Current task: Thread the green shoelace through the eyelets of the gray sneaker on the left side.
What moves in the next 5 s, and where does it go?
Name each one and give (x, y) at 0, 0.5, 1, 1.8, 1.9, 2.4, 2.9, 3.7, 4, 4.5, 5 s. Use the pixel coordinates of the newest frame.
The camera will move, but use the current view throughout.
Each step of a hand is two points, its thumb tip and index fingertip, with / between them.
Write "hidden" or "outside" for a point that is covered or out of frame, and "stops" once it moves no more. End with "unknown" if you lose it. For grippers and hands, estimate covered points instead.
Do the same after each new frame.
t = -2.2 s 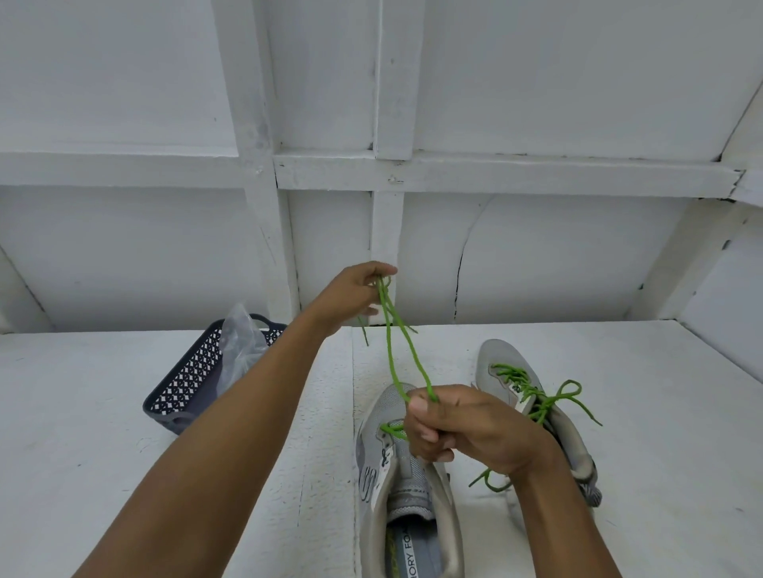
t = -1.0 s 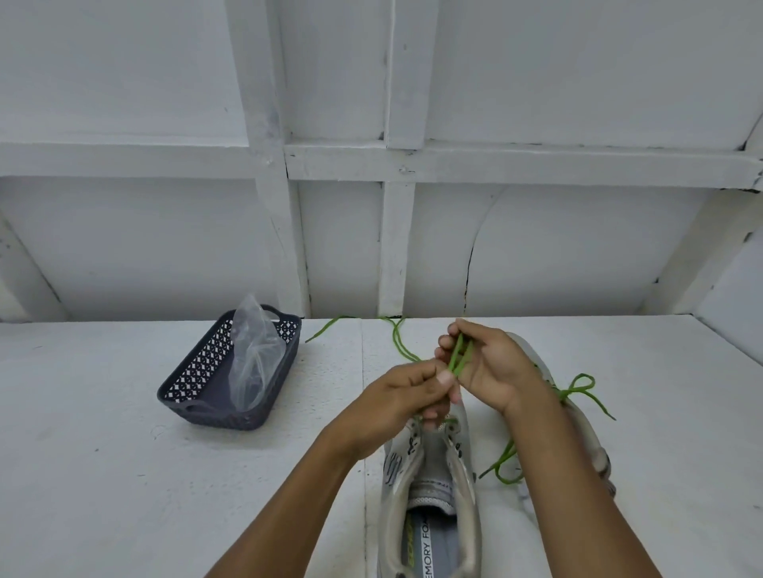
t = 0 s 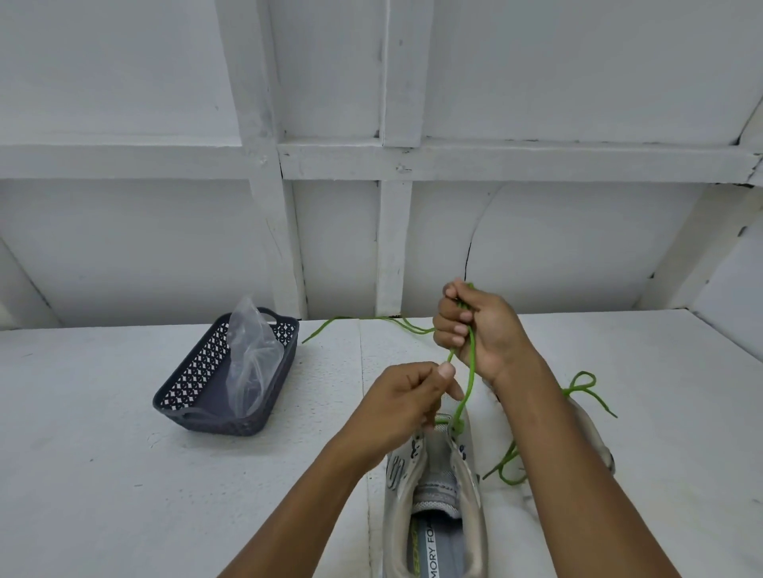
green shoelace: (471, 352) (463, 348) (483, 367) (508, 418) (501, 413) (491, 415) (481, 422) (463, 416) (464, 434) (470, 455) (469, 460)
left hand: (450, 359)/(463, 394) (470, 395)/(447, 424) (498, 413)/(469, 444) (508, 417)/(489, 455) (489, 360)/(481, 406) (506, 489)/(454, 489) (472, 459)/(468, 466) (417, 297)/(426, 299) (445, 318)/(445, 326) (447, 342)/(455, 357) (435, 344)/(445, 360)
right hand: (452, 284)/(453, 296) (456, 255)/(457, 271) (459, 266)/(464, 279) (450, 268)/(453, 286) (449, 268)/(450, 289) (450, 261)/(455, 283) (449, 264)/(449, 295) (458, 268)/(419, 277) (443, 271)/(427, 301) (452, 277)/(398, 304) (456, 299)/(402, 324)

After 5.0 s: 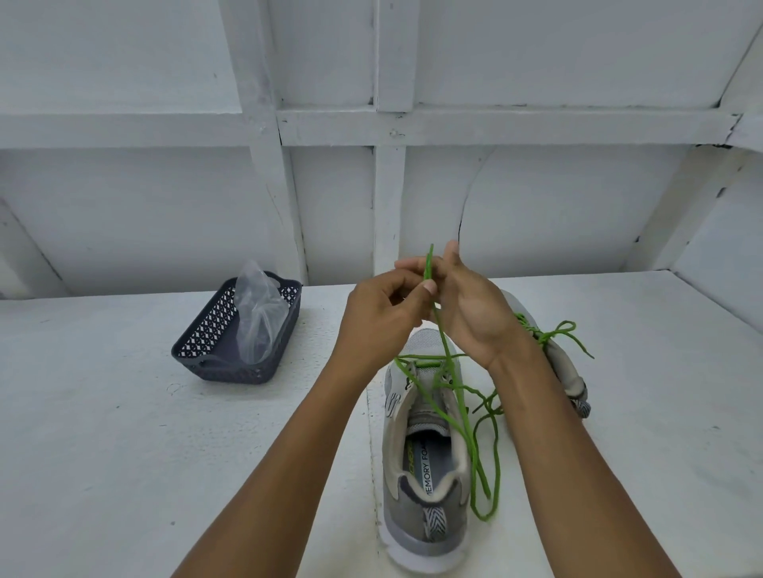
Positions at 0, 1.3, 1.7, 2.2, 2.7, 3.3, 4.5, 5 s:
green shoelace: (457, 384) (443, 370) (447, 362) (443, 352) (458, 353) (459, 345) (441, 317) (441, 310)
left hand: (427, 286)/(435, 300) (418, 250)/(428, 265) (430, 239)/(439, 255) (413, 234)/(423, 249) (435, 275)/(448, 270) (432, 287)/(447, 264) (395, 277)/(397, 278) (424, 264)/(433, 263)
right hand: (444, 244)/(396, 271) (440, 258)/(409, 268) (432, 277)/(408, 296) (421, 281)/(412, 308) (438, 269)/(434, 289) (436, 269)/(433, 287) (438, 263)/(433, 279) (435, 262)/(429, 279)

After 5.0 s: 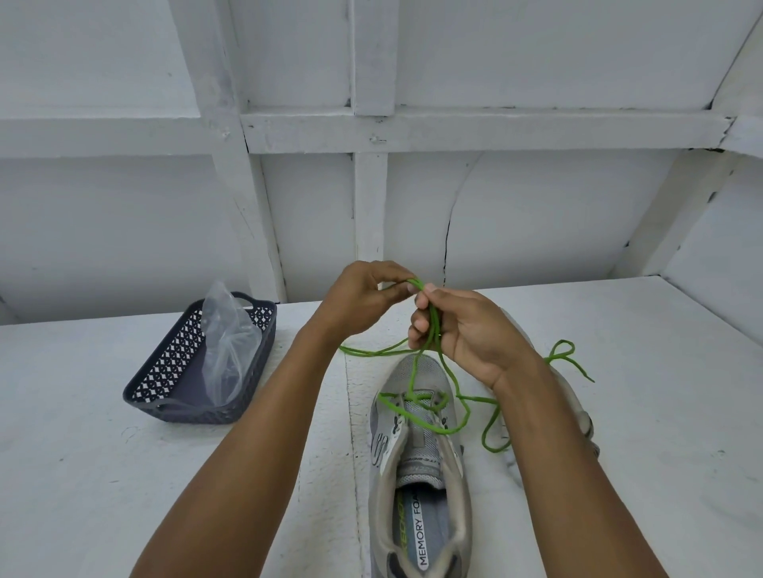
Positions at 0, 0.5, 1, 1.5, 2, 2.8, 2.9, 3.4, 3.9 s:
green shoelace: (432, 340) (434, 337) (436, 336) (442, 332) (437, 322) (430, 298) (429, 298) (427, 295) (420, 299)
left hand: (411, 286)/(421, 285) (413, 296)/(423, 259) (416, 287)/(433, 280) (416, 332)/(414, 326) (426, 376)/(430, 352) (426, 378)/(431, 358) (426, 377)/(431, 357) (429, 377)/(434, 354) (414, 337)/(421, 338)
right hand: (423, 287)/(418, 308) (424, 287)/(419, 306) (426, 285)/(419, 305) (435, 281)/(429, 298) (432, 279)/(426, 296) (427, 248)/(423, 259) (428, 247)/(423, 260) (432, 241)/(416, 261) (433, 244)/(414, 266)

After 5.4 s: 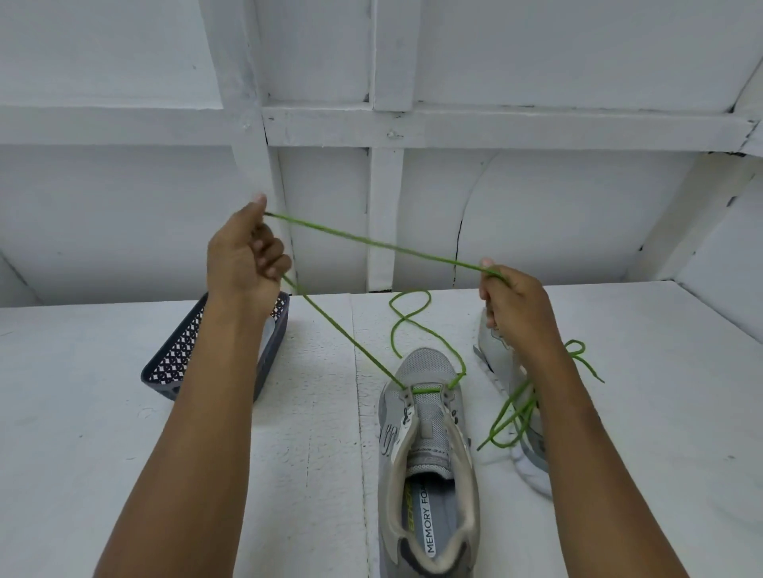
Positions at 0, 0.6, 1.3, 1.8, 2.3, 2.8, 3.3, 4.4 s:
green shoelace: (387, 334) (417, 333) (414, 323) (413, 336) (407, 333) (409, 333) (403, 331) (405, 381)
left hand: (268, 203)/(254, 231) (422, 316)/(420, 320) (401, 329)/(395, 314) (430, 393)/(432, 394) (431, 398)/(438, 393) (437, 400)/(444, 393) (429, 392)/(420, 403) (376, 392)/(363, 400)
right hand: (485, 263)/(486, 301) (434, 316)/(438, 340) (459, 363)/(462, 371) (464, 382)/(462, 382) (457, 398)/(459, 396) (444, 395)/(462, 395) (433, 395)/(459, 392) (436, 386)/(448, 391)

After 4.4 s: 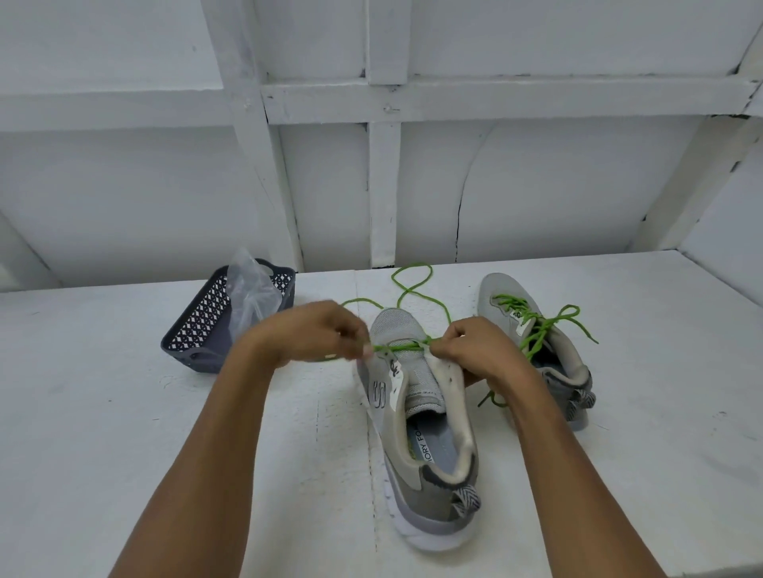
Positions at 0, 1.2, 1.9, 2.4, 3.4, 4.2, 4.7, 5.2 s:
green shoelace: (403, 343) (387, 336) (392, 341) (394, 352) (387, 353) (378, 354) (368, 354) (367, 349)
left hand: (375, 352)/(363, 360) (339, 301)/(332, 315) (326, 311)/(323, 326) (351, 323)/(336, 338) (357, 271)/(353, 291) (359, 280)/(365, 297) (353, 270)/(359, 270) (354, 244)/(358, 230)
right hand: (433, 348)/(444, 353) (423, 331)/(426, 309) (457, 339)/(435, 339) (462, 331)/(454, 319) (468, 296)/(468, 283) (409, 310)/(414, 307) (375, 346)/(407, 371) (359, 328)/(360, 334)

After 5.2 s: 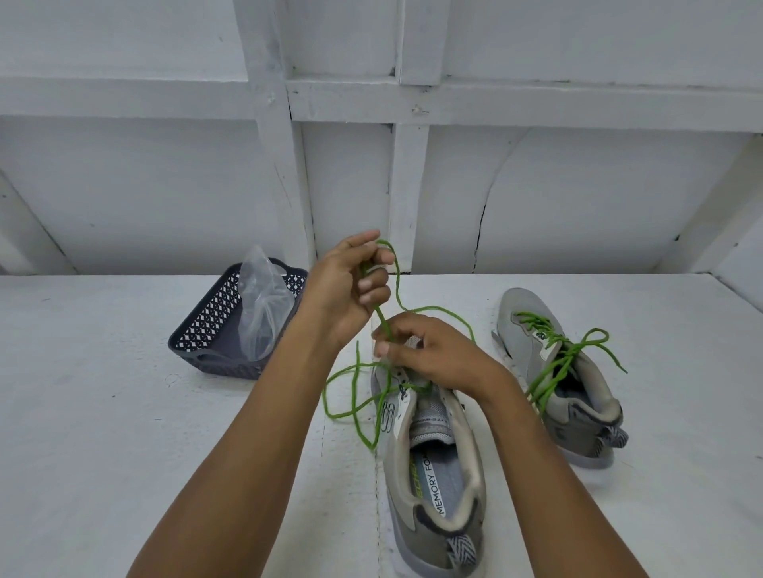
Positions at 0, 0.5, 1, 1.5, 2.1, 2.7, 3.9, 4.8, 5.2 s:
green shoelace: (381, 364) (376, 364) (377, 364) (378, 367) (383, 379) (380, 380) (391, 373) (390, 367) (389, 366)
left hand: (375, 252)/(379, 237) (353, 275)/(357, 263) (351, 272)/(344, 263) (405, 331)/(409, 334) (385, 361)/(385, 364) (385, 364)/(387, 367) (402, 339)/(384, 313) (390, 323)/(382, 336) (375, 272)/(375, 318)
right hand: (375, 342)/(374, 347) (380, 340)/(379, 330) (393, 334)/(390, 339) (409, 344)/(421, 332) (419, 375)/(409, 377) (410, 374)/(402, 369) (426, 377)/(448, 391) (465, 328)/(480, 343) (443, 338)/(448, 355)

